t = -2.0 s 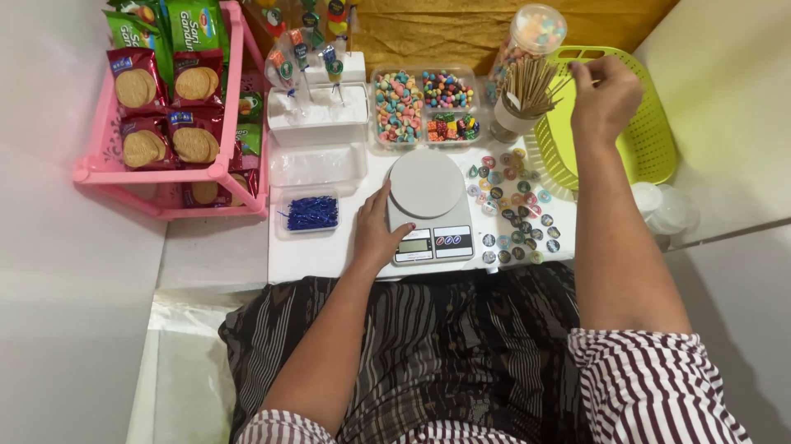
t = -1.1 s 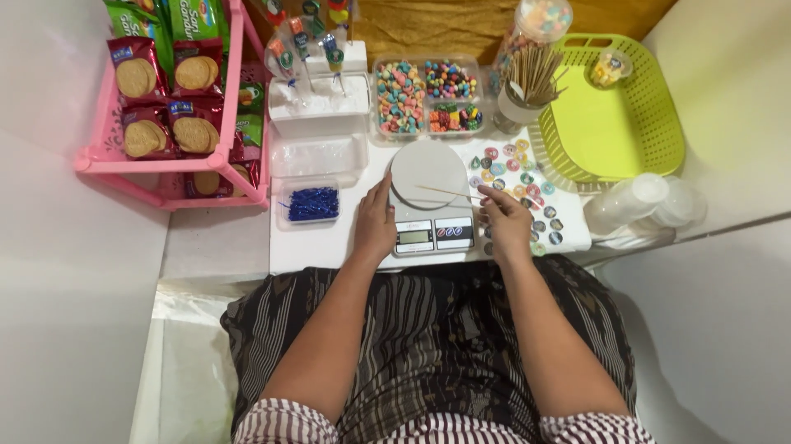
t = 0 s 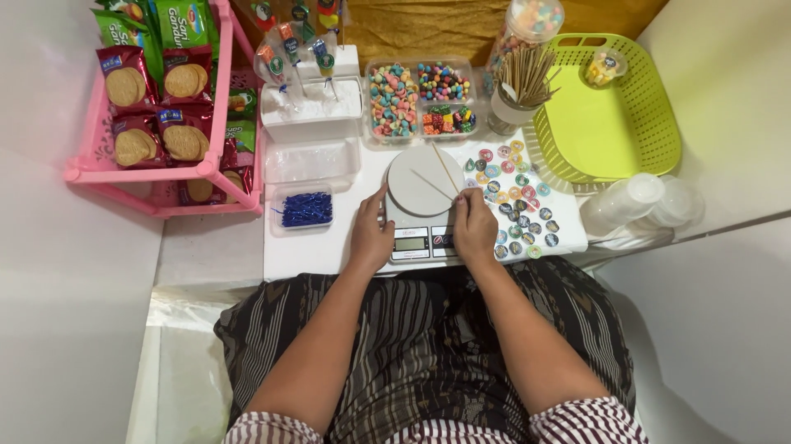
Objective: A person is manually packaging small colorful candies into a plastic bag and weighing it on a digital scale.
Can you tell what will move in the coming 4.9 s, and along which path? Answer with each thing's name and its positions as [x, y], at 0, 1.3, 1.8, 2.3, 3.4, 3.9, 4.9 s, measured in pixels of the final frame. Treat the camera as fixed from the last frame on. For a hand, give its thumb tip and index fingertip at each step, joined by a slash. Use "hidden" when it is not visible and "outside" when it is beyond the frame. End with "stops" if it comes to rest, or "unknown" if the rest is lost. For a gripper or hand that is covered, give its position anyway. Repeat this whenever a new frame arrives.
pair of wooden skewers: [444, 180] [455, 180] [455, 180] [452, 181] [423, 200] [419, 202] [416, 204]
green candy: hidden hidden hidden [419, 146] [394, 195] [386, 186] [394, 189]
left hand: [388, 225]/[385, 186] [432, 112]/[437, 113] [438, 117]/[438, 106] [415, 149]/[421, 138] [390, 200]/[387, 188] [382, 191]/[378, 185] [396, 195]/[394, 179]
right hand: [462, 199]/[460, 200] [465, 208]/[461, 191] [466, 208]/[461, 191] [465, 210]/[460, 194] [447, 219]/[431, 213] stops

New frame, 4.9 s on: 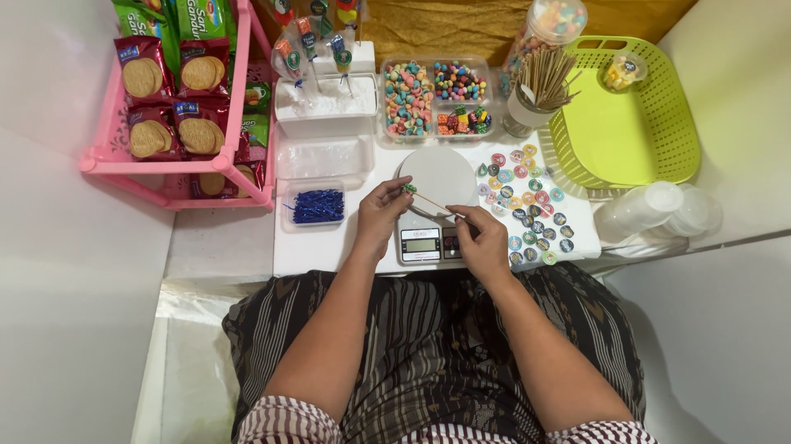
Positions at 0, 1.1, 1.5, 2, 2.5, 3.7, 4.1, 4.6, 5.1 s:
left hand: [411, 195]/[409, 179] [392, 190]/[386, 185] [391, 188]/[387, 185] [404, 190]/[396, 189] [400, 189]/[391, 189] [412, 197]/[403, 196] [413, 197]/[399, 193] [414, 199]/[402, 182] [414, 198]/[416, 196]
right hand: [460, 221]/[446, 210] [451, 230]/[440, 223] stops

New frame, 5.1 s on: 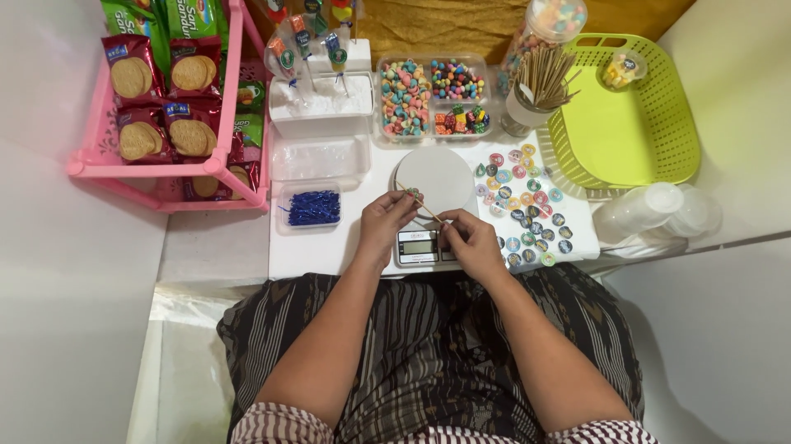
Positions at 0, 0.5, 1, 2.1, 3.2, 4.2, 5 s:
pair of wooden skewers: [423, 207] [424, 208] [424, 209] [439, 219] [428, 206] stops
yellow candy: hidden hidden hidden hidden [438, 128] [405, 182] [410, 186]
left hand: [411, 197]/[414, 195] [413, 198]/[415, 198] [416, 199]/[418, 198] [462, 161]/[461, 145] [435, 135]/[436, 117] [404, 189]/[400, 177] [409, 190]/[403, 184]

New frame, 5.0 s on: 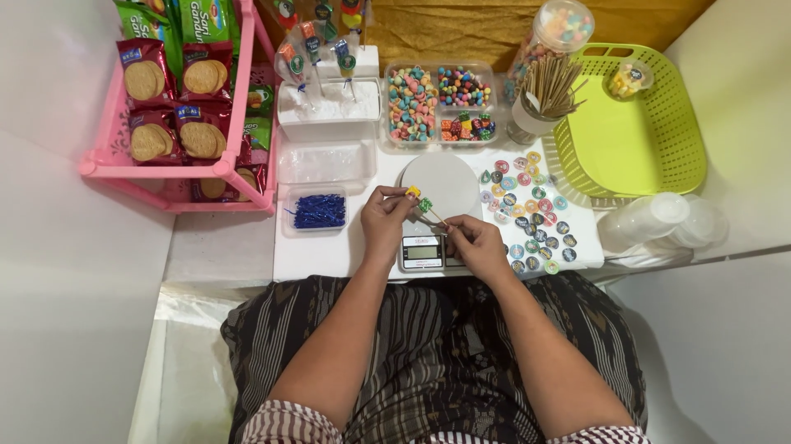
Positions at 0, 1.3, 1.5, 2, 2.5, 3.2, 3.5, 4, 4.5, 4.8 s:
left hand: [413, 195]/[407, 189] [415, 197]/[417, 198] stops

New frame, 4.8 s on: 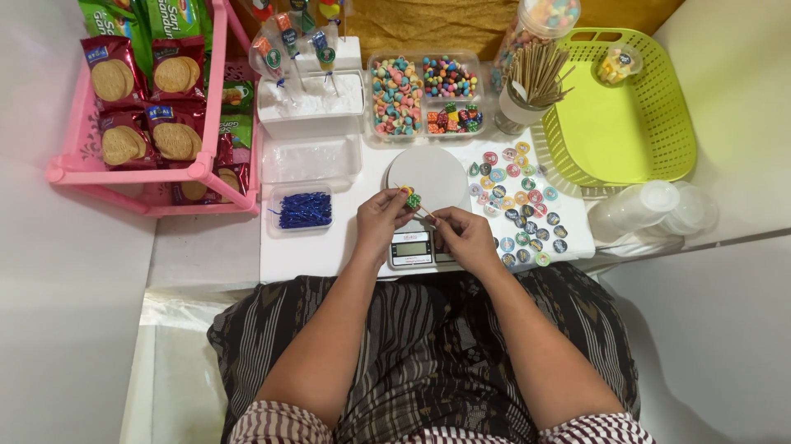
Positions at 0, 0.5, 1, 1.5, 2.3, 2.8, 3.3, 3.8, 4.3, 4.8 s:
red candy: hidden hidden hidden hidden hidden [422, 128] [397, 199] [388, 192] [391, 192] [395, 192]
left hand: [404, 193]/[408, 194] [406, 194]/[409, 194] [416, 198]/[409, 185] [433, 142]/[432, 131] [446, 129]/[446, 119] [430, 138]/[424, 116] [402, 208]/[396, 192] [388, 199]/[386, 178] [388, 194]/[389, 180] [394, 194]/[395, 181]

